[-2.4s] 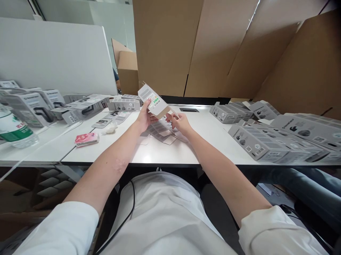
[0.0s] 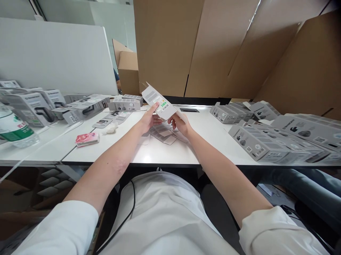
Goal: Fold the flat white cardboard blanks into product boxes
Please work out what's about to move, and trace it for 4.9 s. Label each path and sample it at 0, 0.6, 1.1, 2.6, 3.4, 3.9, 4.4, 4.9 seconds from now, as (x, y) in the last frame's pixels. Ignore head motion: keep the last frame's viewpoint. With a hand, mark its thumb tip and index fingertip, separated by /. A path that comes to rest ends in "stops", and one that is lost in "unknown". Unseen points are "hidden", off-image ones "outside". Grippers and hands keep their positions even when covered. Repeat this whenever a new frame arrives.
white cardboard product box: (159, 103) (156, 100) (158, 101) (160, 103) (165, 101) (158, 103) (159, 106) (150, 102)
left hand: (159, 100)/(163, 110) (153, 97)/(160, 105) (157, 98)/(163, 107) (160, 100)/(164, 112) (161, 105)/(160, 108) (158, 108)/(156, 109) (160, 100)/(160, 108) (145, 95)/(151, 101)

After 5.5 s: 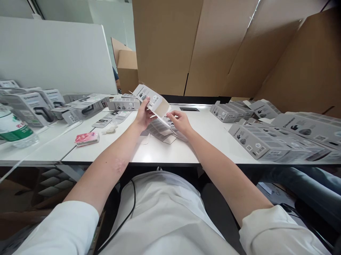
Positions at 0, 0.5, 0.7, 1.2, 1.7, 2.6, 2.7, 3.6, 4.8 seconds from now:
left hand: (150, 95)/(154, 101) (158, 99)/(162, 105) (159, 100)/(163, 107) (155, 98)/(158, 105) (153, 97)/(159, 101) (159, 100)/(162, 107) (159, 101)/(162, 108) (152, 96)/(157, 102) (154, 96)/(158, 104)
right hand: (164, 112)/(168, 119) (162, 113)/(168, 121) (162, 112)/(167, 123) (164, 110)/(167, 123) (167, 108)/(167, 122) (168, 107)/(168, 122) (168, 107)/(169, 123) (163, 112)/(170, 124) (162, 111)/(164, 122)

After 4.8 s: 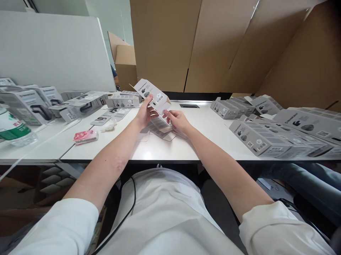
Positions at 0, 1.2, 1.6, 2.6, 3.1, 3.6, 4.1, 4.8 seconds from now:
white cardboard product box: (152, 96) (156, 97) (156, 97) (154, 99) (160, 104) (151, 101) (143, 94) (149, 93)
left hand: (153, 92)/(158, 101) (159, 97)/(162, 106) (158, 96)/(161, 105) (164, 103)/(159, 105) (164, 104)/(161, 108) (160, 104)/(159, 107) (152, 97)/(150, 101) (159, 100)/(155, 100)
right hand: (161, 108)/(164, 119) (163, 111)/(166, 122) (162, 110)/(166, 121) (163, 105)/(170, 119) (163, 111)/(171, 120) (164, 115)/(164, 117) (174, 110)/(173, 114) (175, 115)/(175, 116)

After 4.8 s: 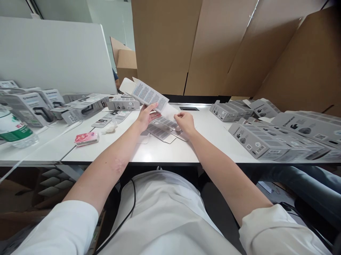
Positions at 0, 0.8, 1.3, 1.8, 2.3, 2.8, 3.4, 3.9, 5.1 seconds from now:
white cardboard product box: (149, 96) (143, 98) (146, 95) (148, 95) (147, 95) stops
left hand: (159, 103)/(155, 103) (150, 96)/(149, 102) (152, 97)/(152, 103) (155, 98)/(154, 104) (154, 97)/(154, 103) (147, 94)/(151, 101) (150, 97)/(153, 103) (143, 93)/(149, 100) (150, 95)/(152, 103)
right hand: (175, 117)/(175, 119) (165, 109)/(170, 115) (164, 109)/(168, 122) (164, 110)/(167, 123) (163, 111)/(169, 124) (167, 105)/(167, 120) (165, 107)/(171, 122) (166, 106)/(167, 121) (163, 109)/(168, 122)

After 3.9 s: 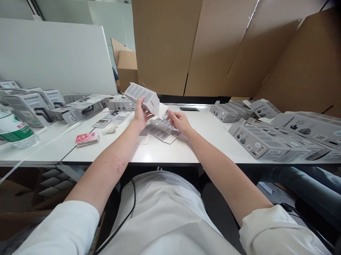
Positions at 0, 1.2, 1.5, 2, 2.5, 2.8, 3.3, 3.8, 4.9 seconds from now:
white cardboard product box: (143, 97) (145, 97) (149, 96) (141, 100) (143, 99) (149, 99) (155, 101) stops
left hand: (143, 94)/(149, 100) (150, 96)/(152, 103) (154, 97)/(153, 104) (145, 96)/(149, 104) (149, 97)/(151, 104) (157, 101)/(157, 107) (162, 104)/(162, 109) (163, 105)/(160, 109) (164, 107)/(162, 110)
right hand: (167, 107)/(167, 121) (163, 109)/(168, 122) (162, 111)/(170, 123) (161, 119)/(168, 108) (163, 117)/(169, 106) (164, 115)/(172, 104) stops

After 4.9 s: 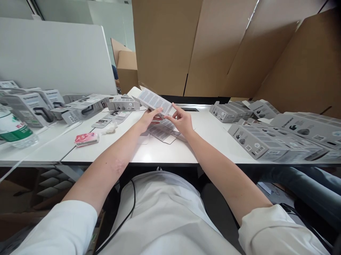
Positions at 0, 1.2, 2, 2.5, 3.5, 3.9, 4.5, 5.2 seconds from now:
white cardboard product box: (156, 103) (162, 105) (165, 108) (164, 108) (162, 106) (158, 102) (152, 101) (156, 102)
left hand: (164, 107)/(162, 111) (161, 106)/(162, 112) (165, 109)/(167, 115) (164, 109)/(167, 114) (161, 104)/(165, 110) (160, 101)/(163, 110) (159, 105)/(158, 105) (164, 104)/(158, 103)
right hand: (163, 117)/(169, 103) (158, 125)/(163, 103) (159, 123)/(161, 109) (159, 120)/(161, 109) (165, 113)/(163, 104) (159, 120)/(168, 103) (165, 111)/(164, 105) (161, 118)/(169, 102)

